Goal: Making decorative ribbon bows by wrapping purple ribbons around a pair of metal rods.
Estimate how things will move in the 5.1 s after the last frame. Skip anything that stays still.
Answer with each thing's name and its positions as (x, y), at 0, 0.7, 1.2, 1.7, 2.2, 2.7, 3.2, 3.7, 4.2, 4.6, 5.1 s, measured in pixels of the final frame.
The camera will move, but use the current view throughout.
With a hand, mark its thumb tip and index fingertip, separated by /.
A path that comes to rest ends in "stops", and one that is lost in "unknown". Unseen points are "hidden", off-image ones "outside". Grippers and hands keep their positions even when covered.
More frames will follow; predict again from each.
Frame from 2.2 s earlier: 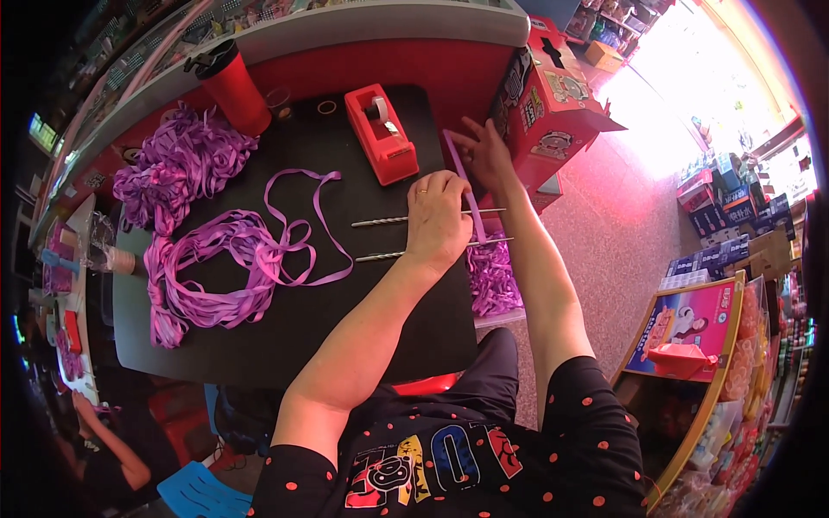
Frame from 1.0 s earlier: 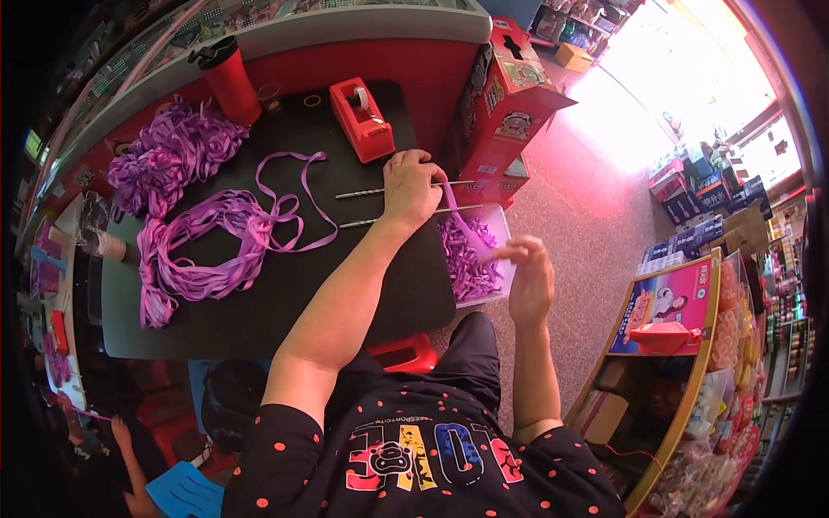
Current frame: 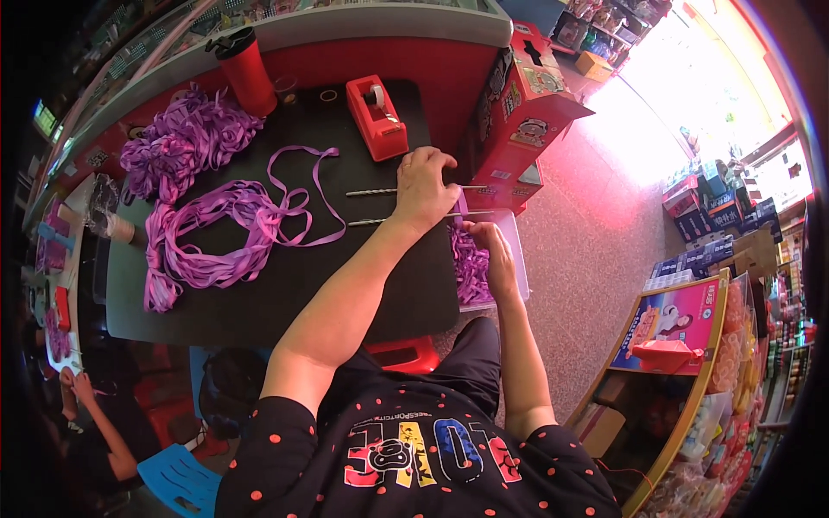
left hand: (449, 183)/(450, 170) (454, 205)/(473, 210) (442, 205)/(474, 205) (448, 211)/(476, 209) (453, 209)/(476, 203) (451, 209)/(475, 204) (455, 209)/(486, 194) (495, 229)/(470, 208) (496, 233)/(464, 212) (497, 237)/(463, 207) (489, 236)/(460, 209)
right hand: (492, 226)/(471, 229) (498, 191)/(482, 202) (518, 206)/(504, 205) (419, 103)/(419, 98) (401, 106)/(409, 113) (407, 121)/(412, 127) (417, 145)/(427, 149) (493, 189)/(493, 222) (486, 211)/(494, 232) (492, 215)/(499, 231) (500, 243)/(495, 236)

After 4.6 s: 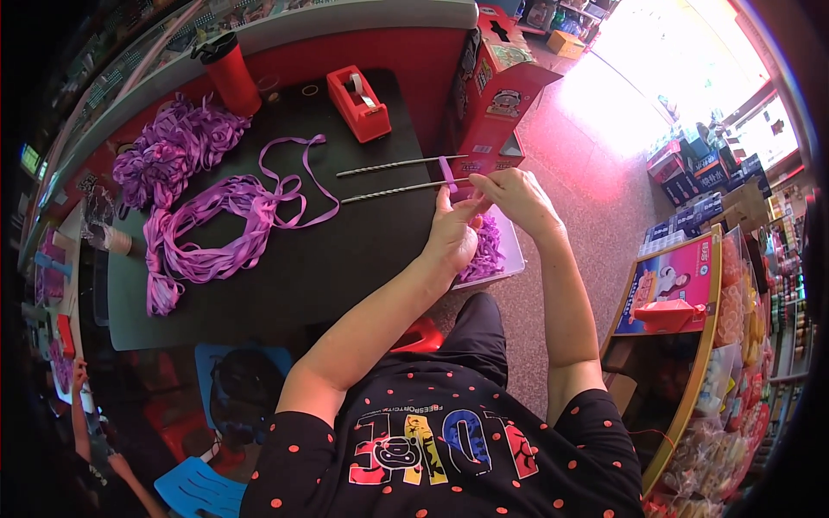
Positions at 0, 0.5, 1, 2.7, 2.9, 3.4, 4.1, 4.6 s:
right hand: (475, 180)/(484, 196) (487, 207)/(480, 202) (489, 207)/(487, 195) (451, 173)/(459, 173) (450, 173)/(460, 172) (466, 174)/(454, 175) (450, 180)/(441, 175) (460, 164)/(452, 172)

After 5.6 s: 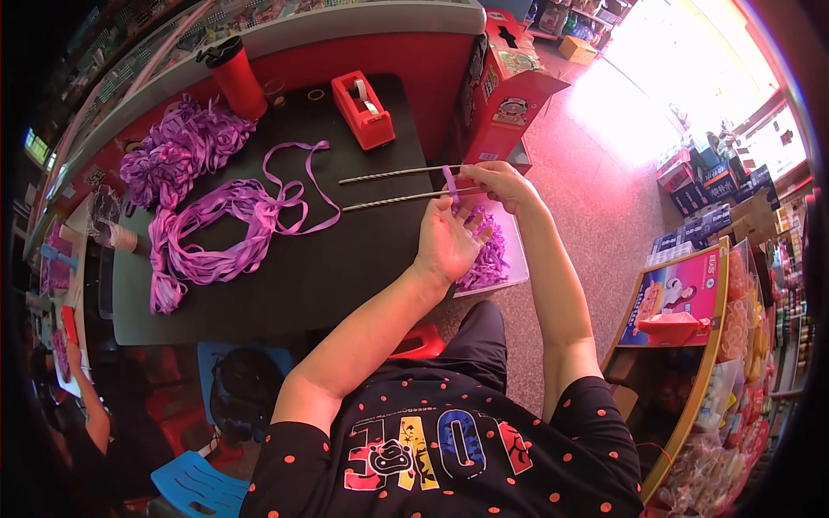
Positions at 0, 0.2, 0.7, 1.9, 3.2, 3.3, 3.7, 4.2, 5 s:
purple ribbon strip: (451, 184) (452, 184) (454, 186) (455, 193) (461, 183) (470, 183) hidden hidden hidden
purple ribbon strip: (310, 172) (310, 172) (310, 172) (310, 172) (310, 172) (310, 172) (328, 187) (272, 152) (405, 264)
left hand: (450, 198)/(462, 188) (447, 198)/(463, 189) (445, 203)/(461, 188) (447, 202)/(459, 190) (444, 251)/(467, 231) (398, 253)/(417, 235) (309, 146)/(305, 136) (306, 57)/(327, 70) (322, 257)/(322, 245)
right hand: (468, 165)/(464, 179) (461, 175)/(456, 182) (450, 182)/(442, 188) (459, 181)/(449, 180) (454, 174)/(451, 168) (463, 173)/(460, 168) (500, 191)/(500, 188) (504, 221)/(500, 203) (523, 237)/(505, 243)

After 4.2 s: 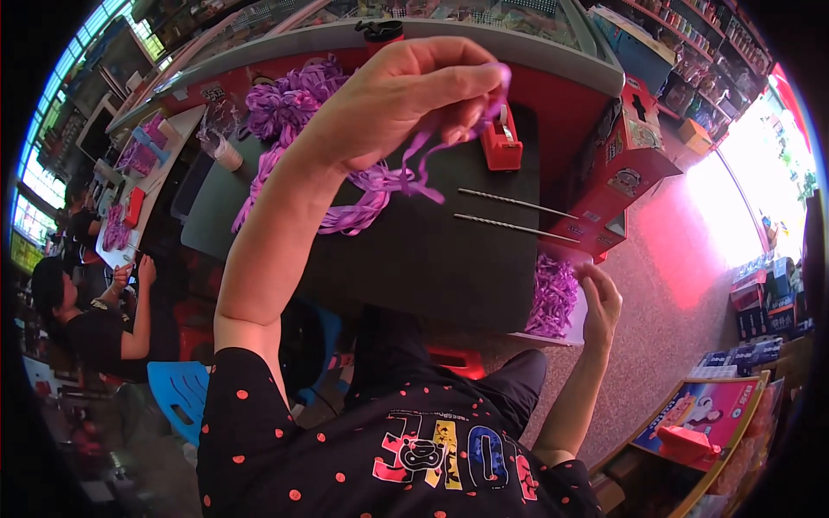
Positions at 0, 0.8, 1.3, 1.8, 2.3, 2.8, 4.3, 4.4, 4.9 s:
purple ribbon strip: (434, 140) (490, 283) (571, 341) (580, 351) (603, 321) (602, 272) (540, 233) (538, 236) (530, 250)
left hand: (495, 76)/(504, 92) (418, 248)/(423, 238) (541, 434)/(644, 424) unknown
right hand: (587, 280)/(589, 262) (600, 298)/(583, 298) (599, 331)/(590, 330) (603, 340)/(594, 326) (617, 319)/(610, 300) (614, 275)/(606, 272) (540, 239)/(538, 234) (534, 254)/(534, 251) (523, 281)/(519, 277)

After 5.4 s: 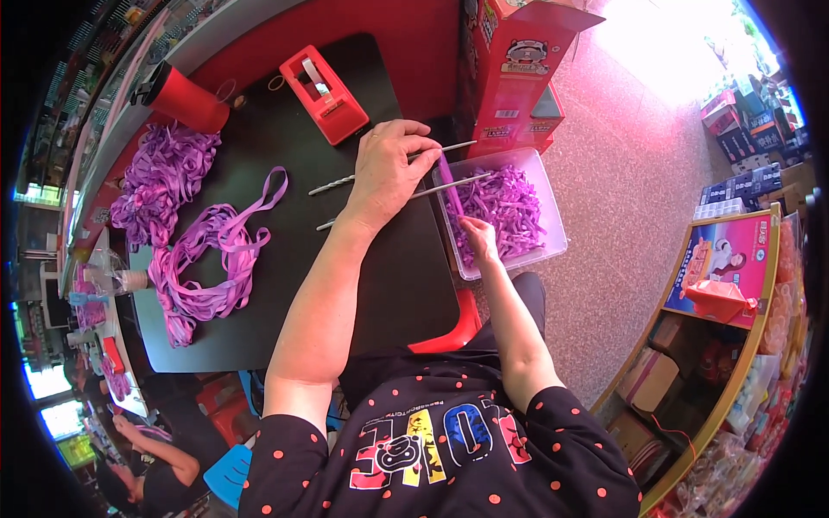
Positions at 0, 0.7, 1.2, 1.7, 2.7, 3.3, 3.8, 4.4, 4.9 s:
purple ribbon strip: (452, 192) (447, 212) (463, 246) (481, 258) (473, 246) (483, 263) (455, 133) (438, 118) (459, 167)
right hand: (460, 220)/(459, 216) (458, 273)/(460, 266) (482, 343)/(483, 337) (516, 361)/(517, 359) (508, 350)/(509, 337) (522, 369)/(519, 372) (569, 41)/outside (443, 28)/(424, 36) (477, 197)/(463, 188)

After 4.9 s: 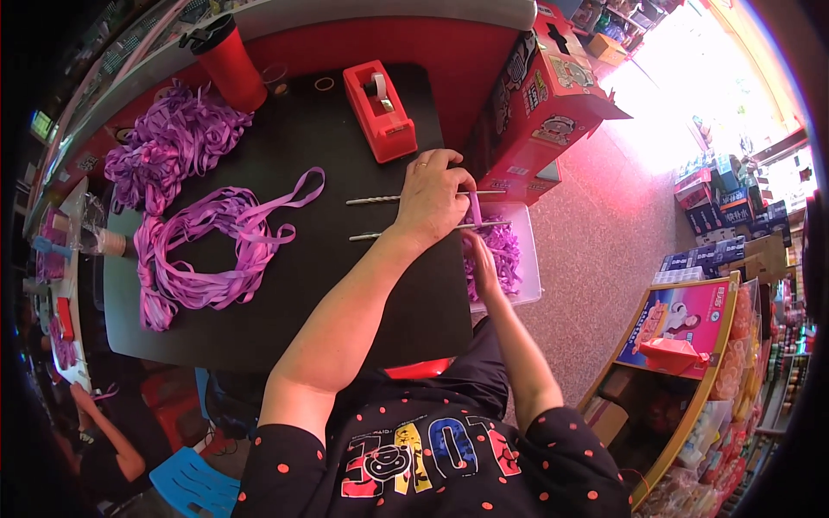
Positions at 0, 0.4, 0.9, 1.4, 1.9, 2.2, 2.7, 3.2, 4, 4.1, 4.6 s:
purple ribbon strip: (474, 210) (478, 249) (491, 242) (476, 179) (474, 209) (475, 210) (476, 204) stops
left hand: (460, 195)/(469, 188) (459, 191)/(466, 185) (460, 191)/(469, 185) (462, 194)/(462, 188) (461, 186)/(464, 167) (465, 188)/(473, 178) (466, 216)/(484, 221) (452, 217)/(484, 213) (464, 217)/(494, 208) (464, 217)/(495, 209) (461, 218)/(489, 213)
right hand: (479, 239)/(465, 228) (531, 310)/(504, 292) (588, 288)/(544, 255) (527, 126)/(495, 116) (515, 220)/(484, 218) (516, 224)/(489, 234) (512, 194)/(496, 202) (537, 202)/(520, 199) (407, 93)/(414, 103) (405, 96)/(414, 104) (415, 105)/(421, 109)

